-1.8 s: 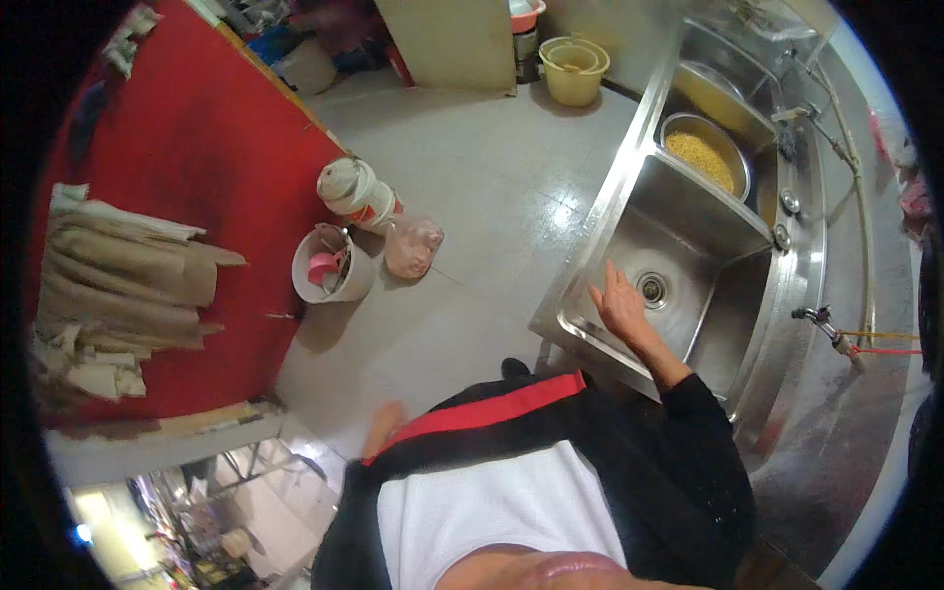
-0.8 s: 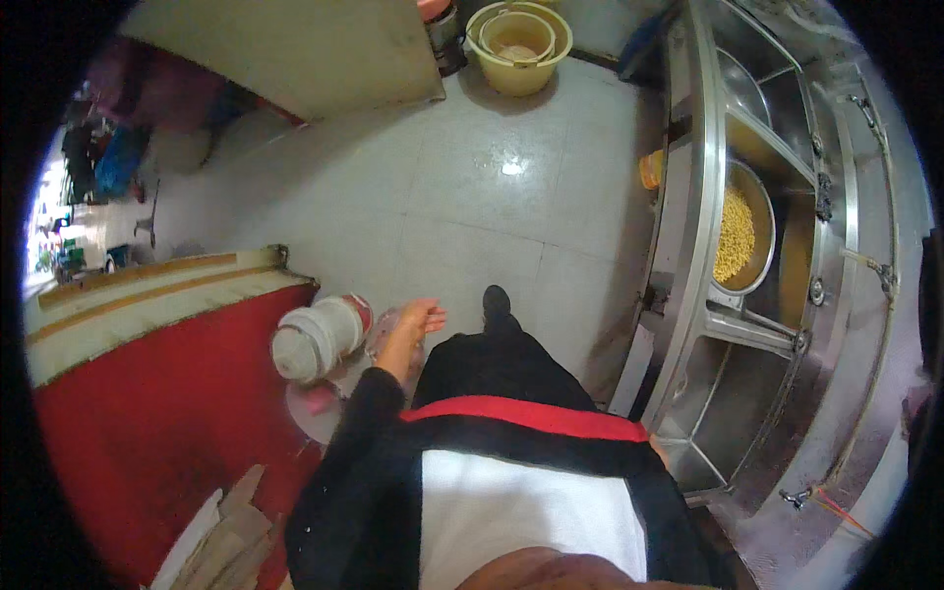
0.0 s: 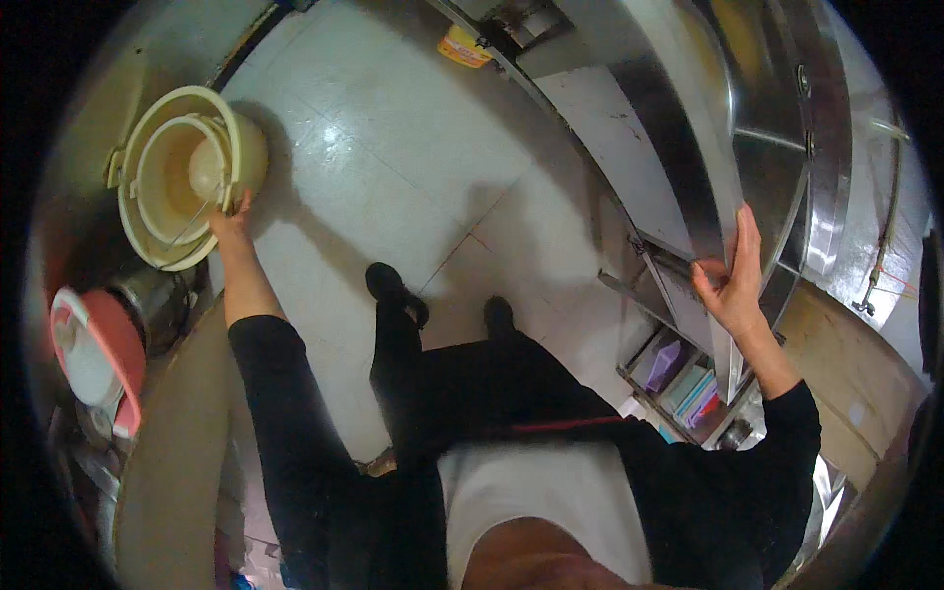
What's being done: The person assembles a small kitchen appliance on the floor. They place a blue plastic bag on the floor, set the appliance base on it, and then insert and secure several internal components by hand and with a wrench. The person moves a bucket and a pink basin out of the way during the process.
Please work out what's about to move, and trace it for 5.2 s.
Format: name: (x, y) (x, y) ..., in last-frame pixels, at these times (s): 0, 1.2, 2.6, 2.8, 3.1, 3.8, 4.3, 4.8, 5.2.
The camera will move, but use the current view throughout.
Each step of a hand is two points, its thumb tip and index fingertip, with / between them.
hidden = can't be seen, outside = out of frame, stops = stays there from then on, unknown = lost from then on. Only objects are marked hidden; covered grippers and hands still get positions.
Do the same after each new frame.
nested yellow buckets: (187, 177) (547, 239) (555, 254) (563, 305) (569, 372) (532, 473) stops
left hand: (212, 200)/(222, 192) (568, 269)/(568, 270) (732, 286)/(777, 297) (727, 272)/(783, 282) (712, 218)/(789, 217) (692, 254)/(738, 230) (696, 304)/(746, 300) (291, 365)/(221, 378) unknown
right hand: (707, 260)/(741, 204) (694, 269)/(727, 221) (556, 323)/(550, 323) (575, 374)/(566, 371) (573, 421)/(566, 416) (529, 402)/(522, 397) (491, 449)/(494, 436) (558, 391)/(558, 382) (416, 185)/(432, 197)

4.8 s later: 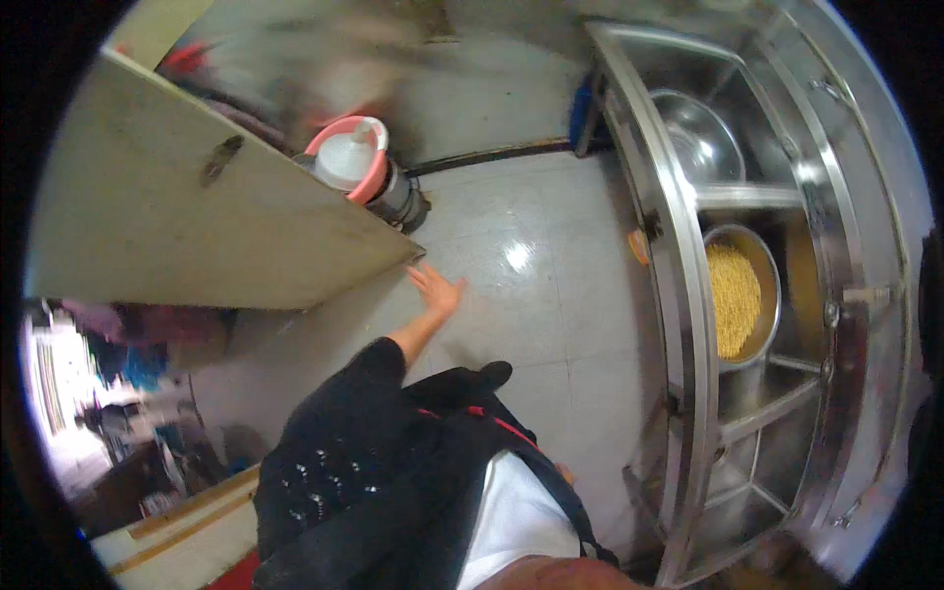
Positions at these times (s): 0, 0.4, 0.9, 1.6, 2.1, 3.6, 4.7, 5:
blue plastic bag: (583, 112) (583, 112) (580, 130) (564, 125) (445, 242) (464, 282) (488, 306) (484, 311)
left hand: (465, 289)/(429, 263) (276, 160)/(225, 196) (246, 220)/(227, 226) (285, 175)/(240, 186) (435, 270)/(413, 261) (412, 306)/(415, 302) (471, 345)/(466, 340) (477, 335)/(467, 332)
right hand: (559, 460)/(562, 459) (569, 274)/(572, 286) (592, 106)/(590, 111) (564, 128)/(561, 138) (465, 251)/(468, 273) (478, 305)/(455, 298) (513, 278)/(520, 281) (505, 284)/(512, 286)

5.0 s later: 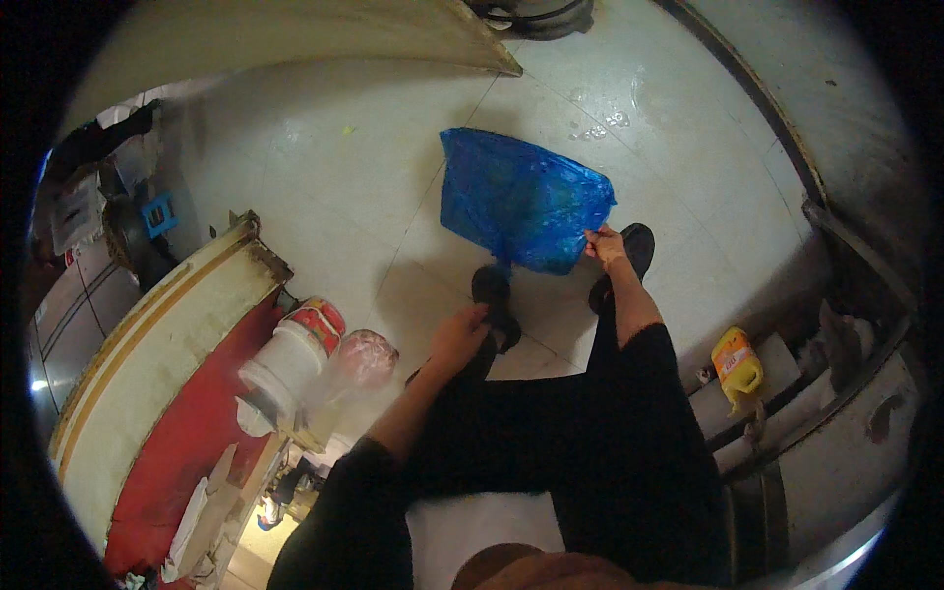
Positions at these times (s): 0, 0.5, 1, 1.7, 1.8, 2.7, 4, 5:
blue plastic bag: (524, 201) (551, 241) (539, 219) (523, 215) stops
pink basin with appliance parts: hidden hidden hidden (785, 29) (805, 132) (384, 206) (272, 136) (272, 136)
metal grinder base: (538, 15) (538, 15) (538, 15) (538, 15) (538, 15) hidden outside (678, 155)
round beige grinding disc: hidden hidden hidden hidden outside hidden outside (681, 153)
left hand: (492, 329)/(482, 301) (486, 306)/(462, 271) (460, 204)/(420, 162) (619, 106)/(607, 89) (637, 193)/(629, 166) (385, 271)/(380, 266) outside/(167, 35) (488, 16)/(390, 3)
right hand: (581, 227)/(586, 232) (504, 312)/(502, 293) outside (793, 202)/(792, 183) (786, 267)/(792, 256) (461, 230)/(462, 224) outside (708, 221)/(716, 207)

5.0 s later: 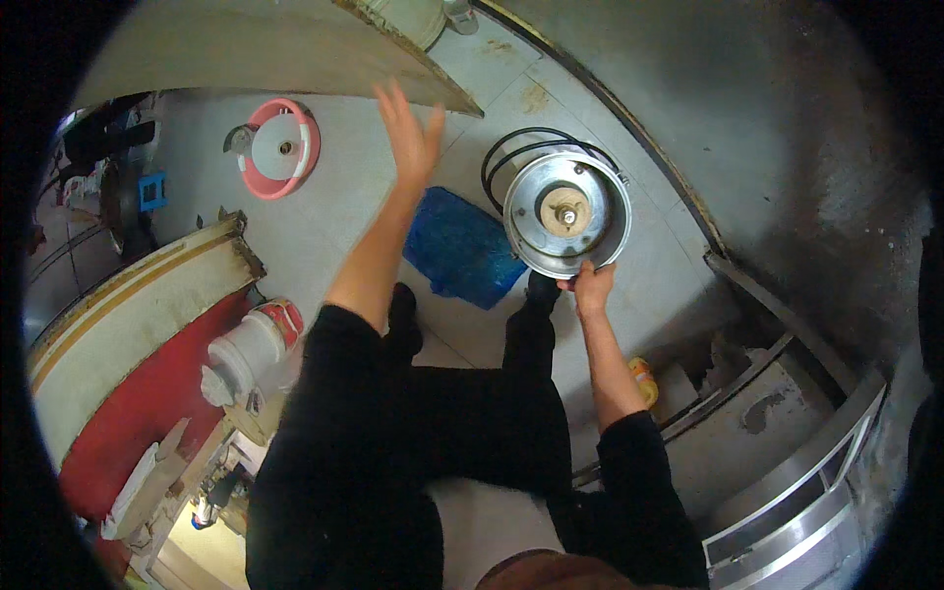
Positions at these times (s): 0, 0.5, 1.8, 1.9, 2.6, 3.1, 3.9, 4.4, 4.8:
metal grinder base: (566, 214) (568, 218) (479, 287) (473, 290) (427, 292) (438, 284) (423, 282) (414, 279) (429, 272)
round beige grinding disc: (565, 212) (567, 218) (484, 297) (477, 300) (433, 304) (441, 294) (425, 283) (418, 278) (428, 275)
small metal shaft nut: (568, 217) (571, 228) (491, 318) (484, 323) (441, 321) (448, 310) (433, 295) (424, 282) (439, 273)
left hand: (448, 120)/(393, 100) (487, 156)/(502, 168) (414, 254)/(426, 256) (406, 259)/(417, 260) (374, 268)/(388, 267) (384, 260)/(397, 264) (384, 264)/(396, 264) (369, 271)/(371, 266) (425, 282)/(376, 255)
right hand: (586, 260)/(597, 252) (630, 234)/(614, 222) (544, 270)/(548, 270) (534, 273)/(538, 273) (491, 278)/(494, 288) (494, 273)/(494, 274) (449, 255)/(463, 249) (447, 243)/(466, 239) (462, 230)/(485, 230)

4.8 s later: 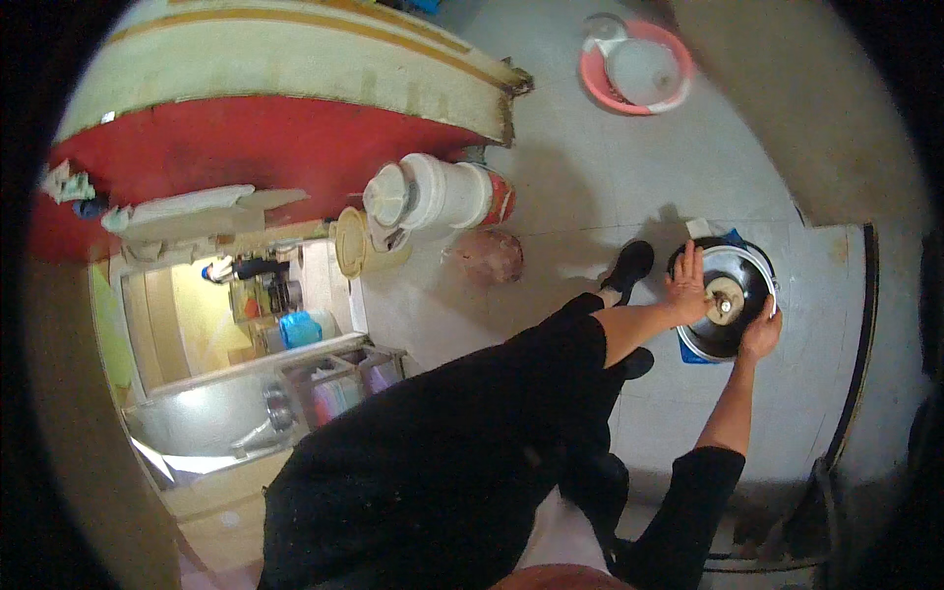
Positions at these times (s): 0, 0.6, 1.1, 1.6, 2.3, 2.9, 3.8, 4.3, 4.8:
left hand: (711, 303)/(696, 244) (686, 280)/(692, 241) stops
right hand: (772, 296)/(773, 308) (726, 308)/(731, 312) (712, 301)/(726, 290) (716, 305)/(725, 303) (719, 298)/(721, 309) (715, 299)/(726, 302) stops

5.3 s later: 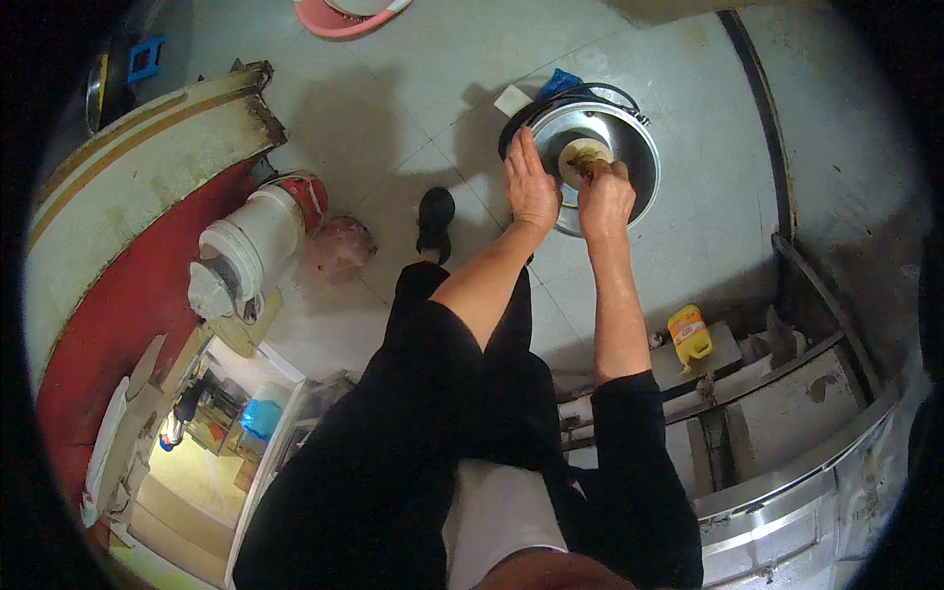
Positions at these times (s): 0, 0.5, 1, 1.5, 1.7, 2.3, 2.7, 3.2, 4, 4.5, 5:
round beige grinding disc: (584, 162) (584, 162) (584, 162) (584, 162) (584, 162) (584, 162) (583, 162) (580, 165) (532, 221) (421, 264) (460, 366)
small metal shaft nut: (592, 170) (593, 171) (595, 174) (589, 172) (595, 172) (618, 179) hidden hidden hidden hidden hidden
left hand: (542, 174)/(524, 128) (543, 174)/(525, 128) (544, 175)/(524, 129) (545, 176)/(524, 129) (547, 178)/(523, 130) (552, 180)/(539, 138) (598, 175)/(564, 142) (581, 166)/(559, 141) (529, 233)/(516, 191) (417, 281)/(421, 237) (454, 382)/(473, 355)
right hand: (587, 176)/(594, 168) (589, 179)/(593, 167) (583, 176)/(596, 172) (583, 178)/(587, 168) (589, 172)/(597, 164) (618, 183)/(623, 163) (597, 190)/(615, 166) (606, 164)/(606, 162) (533, 242)/(569, 218) (435, 279)/(466, 252) (667, 174)/(672, 175)

